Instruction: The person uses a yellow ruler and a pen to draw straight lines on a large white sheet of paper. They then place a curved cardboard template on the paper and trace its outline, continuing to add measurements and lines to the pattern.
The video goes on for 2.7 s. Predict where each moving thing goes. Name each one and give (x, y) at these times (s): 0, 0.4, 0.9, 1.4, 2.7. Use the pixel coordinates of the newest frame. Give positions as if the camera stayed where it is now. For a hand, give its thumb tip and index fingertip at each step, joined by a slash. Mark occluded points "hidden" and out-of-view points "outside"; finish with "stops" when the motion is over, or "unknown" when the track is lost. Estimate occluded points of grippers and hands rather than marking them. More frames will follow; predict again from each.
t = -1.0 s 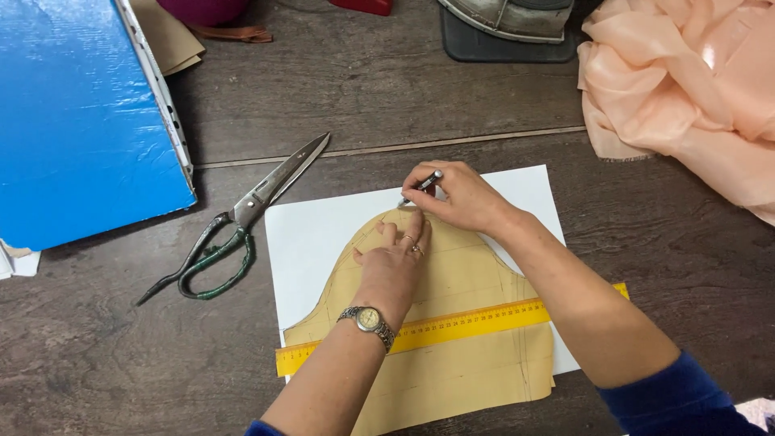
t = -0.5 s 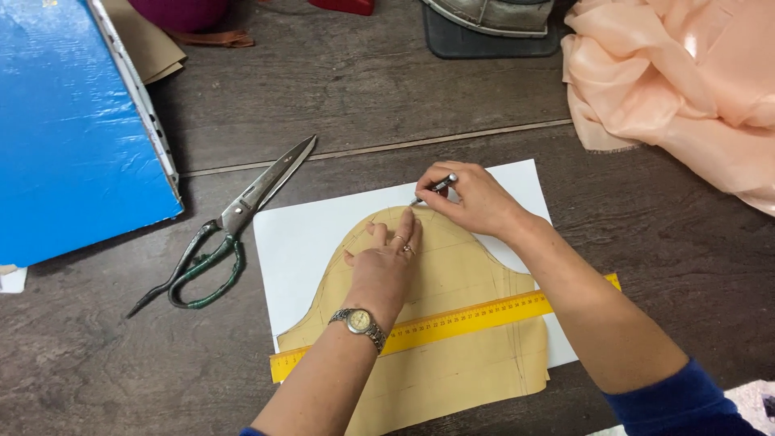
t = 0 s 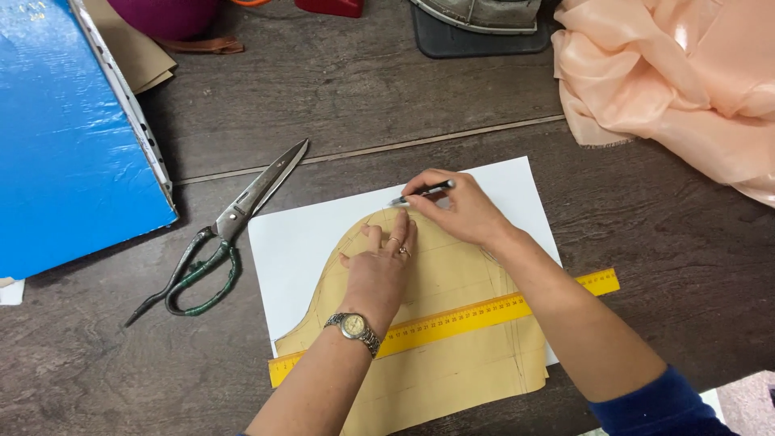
black and silver pen: (425, 191) (401, 192) (437, 189) (451, 192) (486, 209)
left hand: (377, 277)/(407, 229) (374, 285)/(406, 231) (375, 277)/(408, 229) (383, 274)/(421, 230) (398, 267)/(437, 229)
right hand: (408, 198)/(405, 192) (389, 201)/(384, 195) (425, 194)/(421, 190) (441, 198)/(437, 195) (473, 213)/(465, 214)

